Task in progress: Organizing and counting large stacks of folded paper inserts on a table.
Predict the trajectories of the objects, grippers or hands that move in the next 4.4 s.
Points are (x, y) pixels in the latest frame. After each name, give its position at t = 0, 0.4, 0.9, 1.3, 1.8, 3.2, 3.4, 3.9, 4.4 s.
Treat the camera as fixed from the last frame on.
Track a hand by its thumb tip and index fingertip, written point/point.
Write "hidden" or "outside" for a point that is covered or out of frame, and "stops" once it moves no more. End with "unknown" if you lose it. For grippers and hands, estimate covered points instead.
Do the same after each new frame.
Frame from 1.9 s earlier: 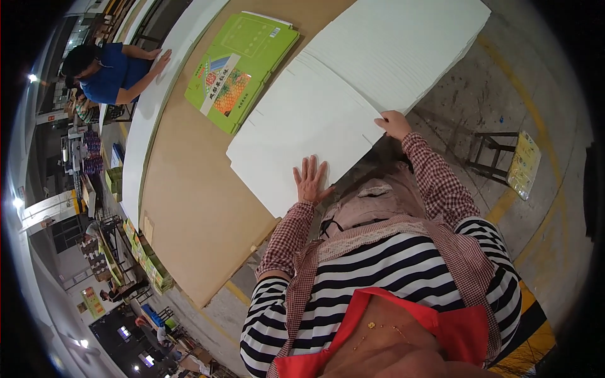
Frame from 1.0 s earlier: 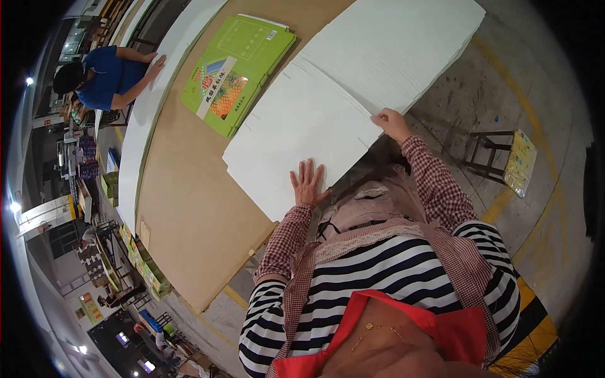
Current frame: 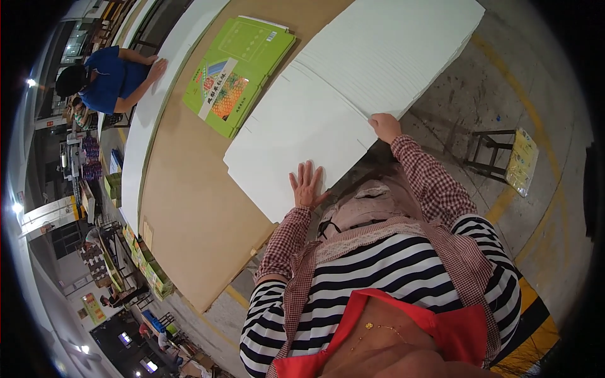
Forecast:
long fanned row of white carton blanks: (348, 93) (346, 93) (347, 95) (345, 95) (345, 95) (338, 109) (340, 108) (339, 99) (358, 85)
left hand: (328, 194)/(319, 168) (327, 195)/(317, 169) (329, 195)/(317, 169) (330, 195)/(318, 169) (330, 194)/(317, 170) (266, 97)/(263, 95) (266, 98)/(263, 96) (271, 99)/(265, 100) (290, 62)/(288, 65)
right hand: (369, 122)/(373, 124) (368, 124)/(373, 125) (367, 126)/(371, 126) (367, 124)/(372, 125) (366, 129)/(371, 130) (386, 142)/(358, 140) (385, 142)/(356, 140) (386, 144)/(359, 140) (408, 123)/(387, 120)

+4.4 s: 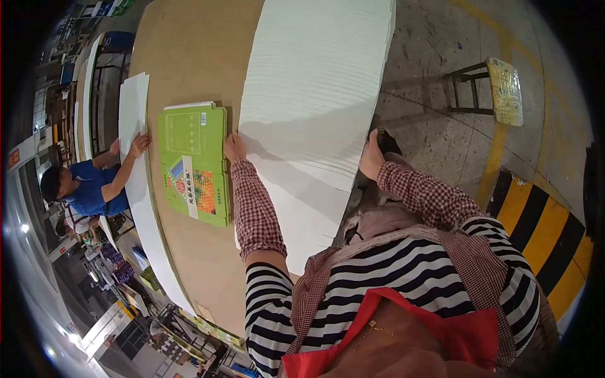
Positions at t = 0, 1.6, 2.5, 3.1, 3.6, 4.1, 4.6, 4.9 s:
long fanned row of white carton blanks: (307, 118) (311, 83) (303, 70) (300, 56) (304, 67) (307, 67) (308, 112) (308, 112)
left hand: (234, 133)/(235, 134) (243, 47)/(242, 50) (252, 17)/(250, 19) (258, 4)/(255, 10) (251, 17)/(248, 26) (253, 19)/(252, 27) (313, 45)/(294, 55) (383, 171)/(393, 183)
right hand: (375, 131)/(354, 135) (390, 12)/(381, 32) outside/(384, 18) outside/(382, 2) outside/(388, 16) outside/(369, 1) outside/(410, 1) outside

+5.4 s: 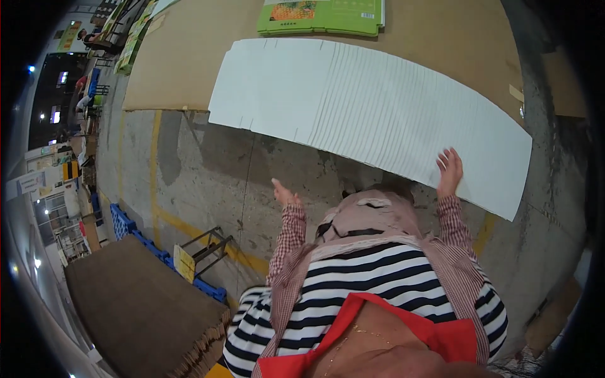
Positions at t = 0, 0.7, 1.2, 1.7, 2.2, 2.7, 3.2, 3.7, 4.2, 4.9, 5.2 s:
stack of green-and-white pineapple carton blanks: (321, 9) (323, 6) (329, 7) (328, 2) outside outside (188, 27) (181, 84) (164, 82) (146, 82) (154, 85)
left hand: (274, 180)/(278, 189) (234, 207)/(237, 219) (231, 214)/(226, 223) (223, 209)/(221, 205) (186, 197)/(182, 180) (156, 182)/(163, 181) (142, 132)/(152, 128) (141, 95)/(149, 97) (136, 81)/(139, 81) (121, 80)/(125, 71) (126, 81)/(132, 74)
right hand: (452, 154)/(450, 149) (372, 24)/(384, 33) (387, 25)/(393, 33) (387, 16)/(389, 20) outside outside (158, 41)/(161, 39) (149, 87)/(151, 74) (186, 60)/(196, 63) (147, 83)/(156, 69) (158, 87)/(164, 70)

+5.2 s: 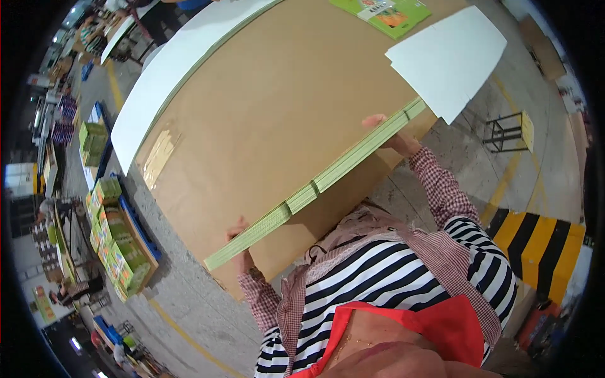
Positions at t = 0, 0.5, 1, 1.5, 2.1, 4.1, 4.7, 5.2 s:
stack of green-and-white pineapple carton blanks: (317, 186) (314, 145) (426, 93) (442, 70) (434, 74) (449, 68) stops
left hand: (244, 235)/(233, 223) (235, 190)/(242, 196) (366, 113)/(364, 128) (405, 75)/(402, 87) (390, 81)/(383, 102) (454, 101)/(447, 80) (451, 101)/(444, 78) unknown
right hand: (377, 148)/(368, 117) (380, 135)/(384, 125) (469, 90)/(468, 92) (469, 63)/(470, 66) (466, 68)/(466, 73) (482, 76)/(476, 75) stops

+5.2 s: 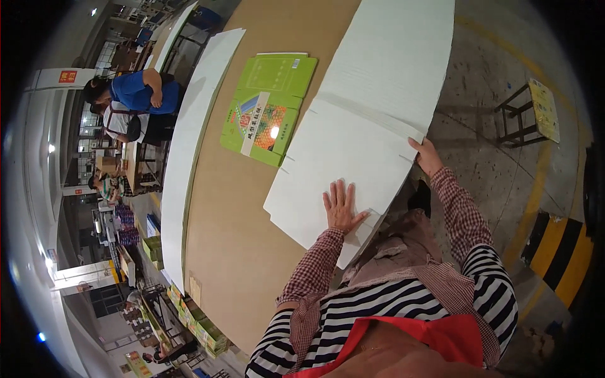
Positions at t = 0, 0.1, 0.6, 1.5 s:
right hand: (408, 140)/(404, 136) (406, 140)/(402, 135) (400, 155)/(400, 142) (401, 155)/(398, 148)

